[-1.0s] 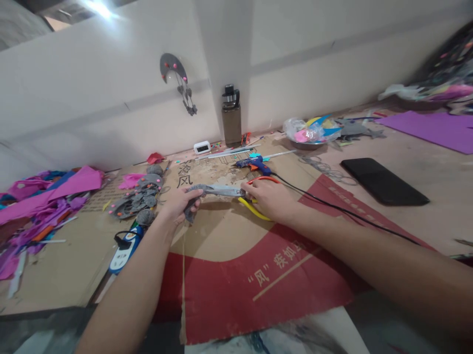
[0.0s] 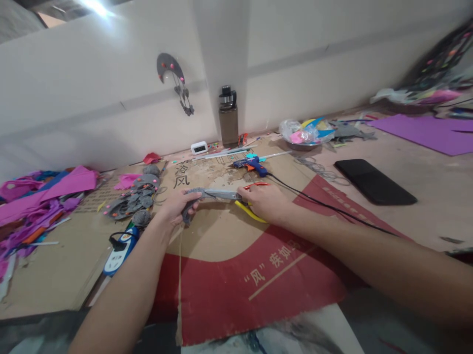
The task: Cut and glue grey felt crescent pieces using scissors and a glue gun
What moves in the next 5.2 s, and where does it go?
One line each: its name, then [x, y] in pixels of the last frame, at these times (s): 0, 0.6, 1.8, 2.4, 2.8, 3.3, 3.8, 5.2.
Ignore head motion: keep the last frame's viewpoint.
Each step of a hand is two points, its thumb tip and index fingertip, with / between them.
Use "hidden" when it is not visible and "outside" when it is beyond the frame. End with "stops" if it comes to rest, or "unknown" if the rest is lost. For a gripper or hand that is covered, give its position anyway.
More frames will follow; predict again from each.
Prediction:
grey felt crescent: [197, 193] [197, 190] [214, 198] [214, 199] [212, 198] [214, 196] [206, 191] [194, 192]
left hand: [203, 194]/[198, 198] [204, 190]/[199, 193] [227, 199]/[226, 200] [227, 199]/[226, 201] [226, 199]/[225, 201] [223, 197]/[220, 201] [215, 192]/[211, 193] [199, 191]/[196, 193]
right hand: [249, 199]/[244, 196] [248, 197]/[241, 187] [232, 198]/[229, 197] [233, 198]/[228, 200] [233, 199]/[227, 198] [238, 193]/[234, 195] [252, 200]/[249, 191] [248, 200]/[235, 186]

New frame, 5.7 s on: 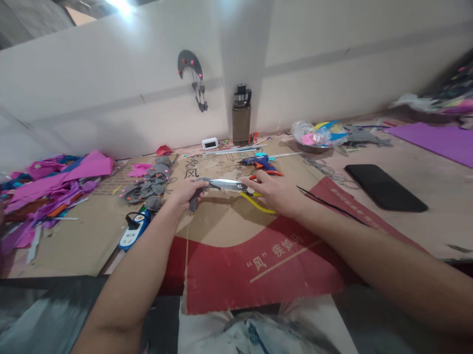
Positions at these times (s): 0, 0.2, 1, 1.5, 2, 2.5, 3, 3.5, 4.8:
grey felt crescent: [202, 184] [203, 184] [204, 184] [202, 182] [205, 185] [216, 179] stops
scissors with yellow and red handles: [245, 189] [245, 189] [247, 190] [249, 185] [250, 181] [249, 183] [248, 184] [248, 185] [255, 179]
left hand: [209, 183]/[206, 186] [210, 184]/[206, 186] [209, 186]/[206, 188] [209, 183]/[204, 185] [210, 179]/[207, 182] [218, 181]/[216, 180] stops
right hand: [255, 193]/[244, 182] [255, 193]/[244, 183] [256, 195]/[244, 184] [254, 192]/[244, 180] [253, 189]/[244, 178] [250, 192]/[244, 176] [249, 193]/[244, 177] [251, 193]/[243, 180] [250, 185]/[243, 173]

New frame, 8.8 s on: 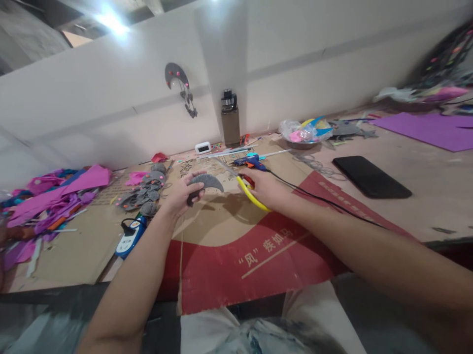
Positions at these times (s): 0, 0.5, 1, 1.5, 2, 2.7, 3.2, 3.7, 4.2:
grey felt crescent: [205, 181] [223, 190] [230, 164] [207, 169] [204, 172] [201, 172] [201, 170] stops
scissors with yellow and red handles: [240, 179] [241, 170] [256, 161] [240, 173] [240, 176] [239, 179] [240, 176] [238, 179] [237, 181]
left hand: [204, 185]/[205, 174] [222, 192]/[220, 189] [228, 171]/[227, 172] [206, 174]/[200, 176] [202, 175]/[196, 178] [198, 175]/[191, 179] [201, 174]/[196, 175] [206, 171]/[202, 168] [209, 173]/[204, 170]
right hand: [240, 185]/[238, 179] [232, 191]/[235, 174] [242, 172]/[246, 160] [245, 185]/[235, 170] [244, 182]/[240, 173] [244, 183]/[238, 175] [249, 184]/[238, 173] [243, 183]/[240, 174] [244, 185]/[239, 176]

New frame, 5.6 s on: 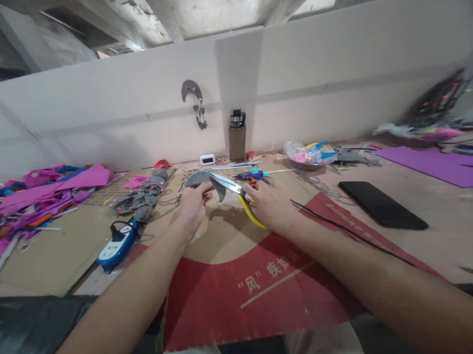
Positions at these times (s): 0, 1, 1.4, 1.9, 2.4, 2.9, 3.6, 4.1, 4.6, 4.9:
left hand: [214, 182]/[208, 181] [213, 185]/[209, 182] [213, 184]/[208, 182] [209, 184]/[203, 185] [206, 181]/[200, 181] [206, 182]/[202, 182] [205, 185]/[199, 185] [204, 185]/[200, 185] unknown

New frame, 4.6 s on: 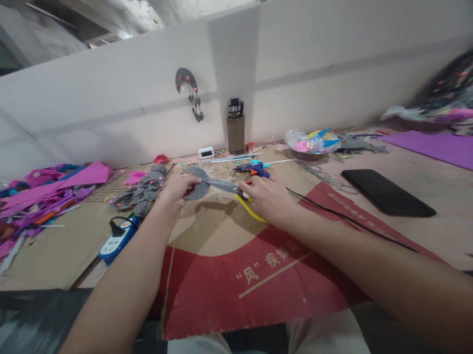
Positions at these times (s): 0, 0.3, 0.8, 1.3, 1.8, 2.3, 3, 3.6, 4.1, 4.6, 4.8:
grey felt crescent: [202, 179] [202, 179] [203, 180] [203, 177] [205, 178] [203, 181] [203, 180] [200, 175] [210, 175] [218, 178] [213, 177]
scissors with yellow and red handles: [240, 191] [240, 191] [240, 194] [242, 190] [242, 188] [242, 184] [241, 192] [240, 201] stops

